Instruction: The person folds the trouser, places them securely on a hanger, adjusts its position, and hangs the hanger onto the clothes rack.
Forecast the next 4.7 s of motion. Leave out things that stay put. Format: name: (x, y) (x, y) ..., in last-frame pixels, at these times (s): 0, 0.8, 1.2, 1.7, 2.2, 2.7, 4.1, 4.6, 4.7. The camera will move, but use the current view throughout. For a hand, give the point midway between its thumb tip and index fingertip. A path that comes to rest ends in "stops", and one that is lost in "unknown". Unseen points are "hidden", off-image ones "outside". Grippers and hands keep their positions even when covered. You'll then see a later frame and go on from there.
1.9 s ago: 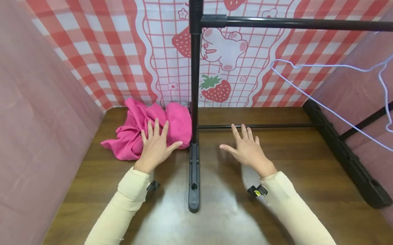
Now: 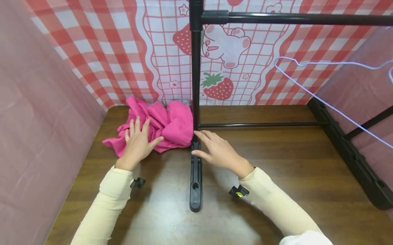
pink trousers: (154, 125) (154, 125) (154, 125) (154, 125) (155, 126) (156, 130) (166, 143) (184, 151) (187, 153)
left hand: (160, 127) (147, 129) (149, 130) (150, 130) (151, 135) (150, 136) (137, 145) (146, 147) (149, 148)
right hand: (197, 141) (180, 140) (176, 133) (175, 132) (178, 134) (180, 140) (202, 146) (232, 153) (238, 155)

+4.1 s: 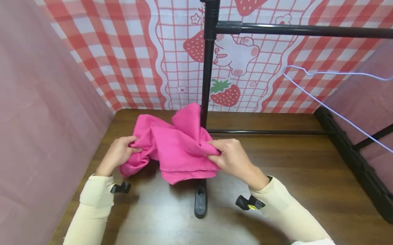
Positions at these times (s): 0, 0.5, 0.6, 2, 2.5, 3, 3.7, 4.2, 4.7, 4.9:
pink trousers: (174, 147) (192, 156) (195, 157) (201, 169) (199, 170) (199, 170) (199, 170) (201, 171) (208, 173) (213, 171)
left hand: (144, 148) (154, 150) (156, 151) (176, 158) (168, 147) (174, 142) (177, 144) (173, 151) (163, 154) (160, 154)
right hand: (210, 151) (240, 159) (247, 162) (244, 183) (245, 155) (235, 147) (229, 147) (234, 152) (264, 154) (281, 157)

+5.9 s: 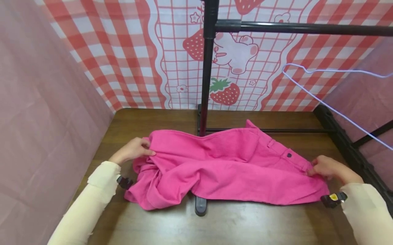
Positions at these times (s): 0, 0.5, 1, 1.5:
left hand: (157, 152) (153, 143) (147, 145) (152, 149)

